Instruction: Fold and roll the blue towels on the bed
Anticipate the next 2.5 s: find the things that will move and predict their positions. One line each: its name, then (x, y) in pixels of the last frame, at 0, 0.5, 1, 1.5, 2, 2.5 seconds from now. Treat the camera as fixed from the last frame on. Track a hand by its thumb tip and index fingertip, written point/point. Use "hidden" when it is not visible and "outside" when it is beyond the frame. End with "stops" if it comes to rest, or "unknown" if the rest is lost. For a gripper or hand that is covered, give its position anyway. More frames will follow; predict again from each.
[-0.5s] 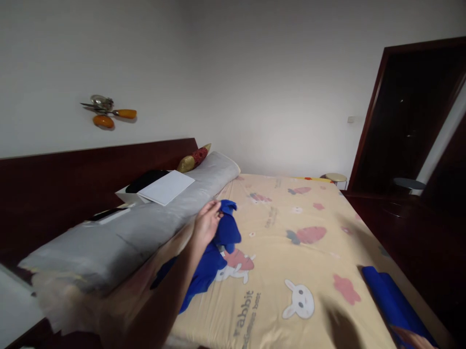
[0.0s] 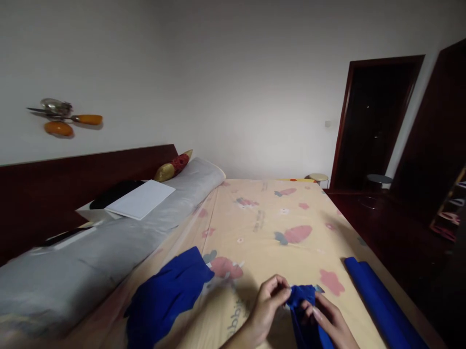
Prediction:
blue towel: (307, 320) (302, 339) (303, 343) (302, 329) (298, 316) (288, 310)
left hand: (290, 288)/(286, 288) (294, 325)/(291, 321) (295, 323)/(290, 330) (277, 295)/(274, 304) (259, 278)/(256, 287) (235, 266)/(234, 270)
right hand: (310, 307)/(300, 301) (299, 313)/(303, 324) (297, 317)/(302, 332) (313, 298)/(320, 311) (331, 287)/(334, 298) (355, 277)/(355, 284)

